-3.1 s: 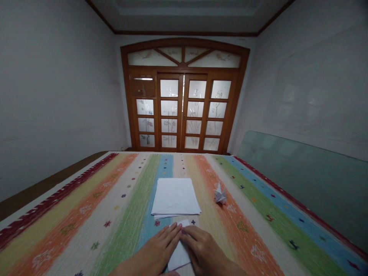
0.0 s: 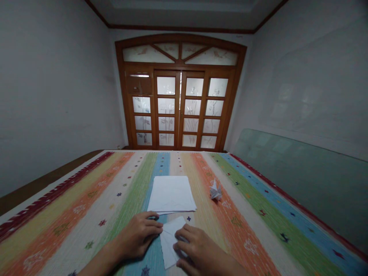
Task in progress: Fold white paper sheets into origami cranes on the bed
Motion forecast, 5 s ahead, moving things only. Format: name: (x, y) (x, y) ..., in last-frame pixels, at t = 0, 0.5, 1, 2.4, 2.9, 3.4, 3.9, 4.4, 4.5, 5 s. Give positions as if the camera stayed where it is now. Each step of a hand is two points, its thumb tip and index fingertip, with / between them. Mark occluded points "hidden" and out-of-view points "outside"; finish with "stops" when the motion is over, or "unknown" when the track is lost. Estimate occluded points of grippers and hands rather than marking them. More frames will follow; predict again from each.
partly folded white origami paper: (172, 242) (171, 241) (173, 233) (172, 248) (170, 252) (169, 252) (171, 255) (166, 251) (165, 251) (167, 247)
left hand: (157, 235)/(166, 236) (157, 231)/(161, 234) (160, 240)/(169, 233) (163, 229)/(165, 230) (159, 227)/(166, 236) (157, 237)/(168, 238) (165, 247)/(179, 242) (159, 231)/(165, 231) (157, 233)/(165, 230) (153, 241)/(165, 234)
right hand: (178, 265)/(177, 257) (181, 262)/(180, 259) (181, 245)/(176, 247) (183, 234)/(182, 233) (182, 245)/(171, 246) (183, 257)/(177, 255) (183, 256)/(178, 253) (173, 261)/(174, 254) (170, 271)/(173, 256) (173, 267)/(174, 253)

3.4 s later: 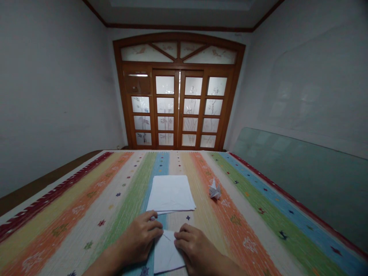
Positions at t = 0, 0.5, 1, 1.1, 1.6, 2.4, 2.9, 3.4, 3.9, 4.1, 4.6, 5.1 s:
partly folded white origami paper: (168, 251) (170, 255) (165, 250) (164, 250) (167, 247) (174, 231) (174, 226) stops
left hand: (156, 237)/(168, 238) (164, 247)/(178, 241) (158, 230)/(165, 230) (156, 233)/(164, 229) (152, 241)/(164, 233) (165, 238)/(173, 241) (164, 230)/(169, 229) (163, 228)/(167, 228) (165, 230)/(169, 233) (165, 229)/(169, 233) (165, 245)/(176, 235) (165, 249)/(179, 235)
right hand: (183, 256)/(176, 254) (183, 255)/(177, 252) (173, 260)/(173, 254) (169, 270)/(173, 255) (173, 266)/(173, 253) (182, 250)/(176, 237) (180, 238)/(175, 229) (181, 232)/(177, 226) (181, 229)/(177, 227) (181, 229)/(177, 228) (182, 228)/(175, 226) (182, 235)/(175, 233)

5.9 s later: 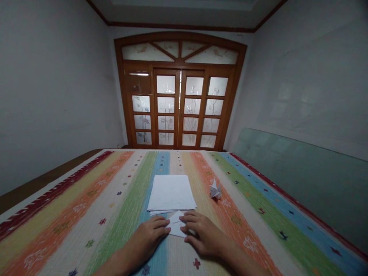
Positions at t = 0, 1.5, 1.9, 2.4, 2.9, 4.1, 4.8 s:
left hand: (167, 233)/(172, 232) (166, 231)/(169, 230) (163, 229)/(167, 232) (165, 243)/(172, 245) (165, 232)/(175, 230) (161, 241)/(171, 234) (168, 254)/(176, 236)
right hand: (186, 242)/(181, 235) (187, 235)/(179, 221) (188, 234)/(181, 227) (182, 251)/(180, 232) (182, 258)/(180, 234) (185, 255)/(182, 237) (188, 246)/(183, 237)

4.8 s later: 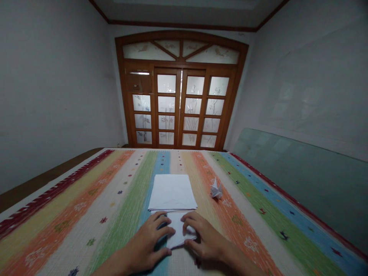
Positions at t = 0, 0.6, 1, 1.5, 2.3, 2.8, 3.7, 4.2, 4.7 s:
partly folded white origami paper: (178, 232) (179, 231) (176, 242) (177, 240) (176, 232) (179, 232) (181, 235) (180, 236) (177, 235)
left hand: (168, 253)/(177, 235) (169, 251)/(176, 237) (169, 260)/(176, 241) (166, 237)/(174, 235) (167, 220)/(170, 215) (169, 225)/(171, 217) (173, 235)/(170, 221) (172, 230)/(169, 217) (170, 220)/(167, 216)
right hand: (189, 246)/(183, 236) (191, 239)/(188, 238) (192, 242)/(187, 241) (190, 223)/(189, 227) (187, 221)/(183, 215) (188, 220)/(184, 214) (187, 223)/(185, 209) (187, 223)/(185, 211) (185, 227)/(182, 215)

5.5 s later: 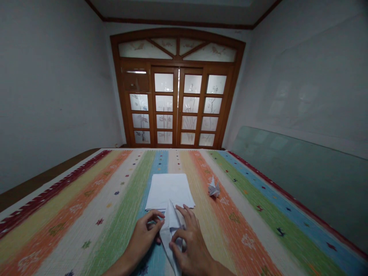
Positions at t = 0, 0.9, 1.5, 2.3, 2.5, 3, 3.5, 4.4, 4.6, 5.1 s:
partly folded white origami paper: (171, 234) (174, 236) (172, 232) (171, 233) (171, 233) (172, 238) (172, 242) stops
left hand: (168, 219)/(164, 219) (167, 230)/(168, 226) (164, 225)/(163, 215) (166, 227)/(163, 216) (167, 227)/(163, 216) (168, 232)/(165, 220) (170, 231)/(169, 232) (160, 239)/(169, 245) (157, 245)/(170, 249) (160, 247)/(170, 246)
right hand: (174, 245)/(170, 245) (178, 228)/(175, 224) (186, 223)/(181, 210) (185, 228)/(180, 209) (182, 232)/(179, 213) (177, 241)/(175, 216) (175, 234)/(174, 234) (181, 241)/(173, 241) (185, 248)/(177, 250) (179, 263)/(179, 265)

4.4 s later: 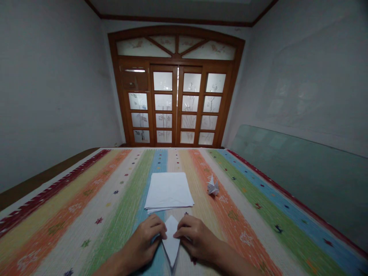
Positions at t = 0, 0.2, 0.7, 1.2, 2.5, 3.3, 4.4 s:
partly folded white origami paper: (171, 240) (171, 244) (171, 242) (172, 240) (172, 231) (168, 220) (171, 235)
left hand: (159, 237)/(168, 243) (156, 243)/(169, 247) (159, 245)/(169, 244) (156, 249)/(170, 241) unknown
right hand: (180, 239)/(172, 239) (184, 246)/(176, 248) (178, 261)/(178, 263) outside (168, 263)/(165, 251) (185, 227)/(182, 230) (186, 234)/(180, 212)

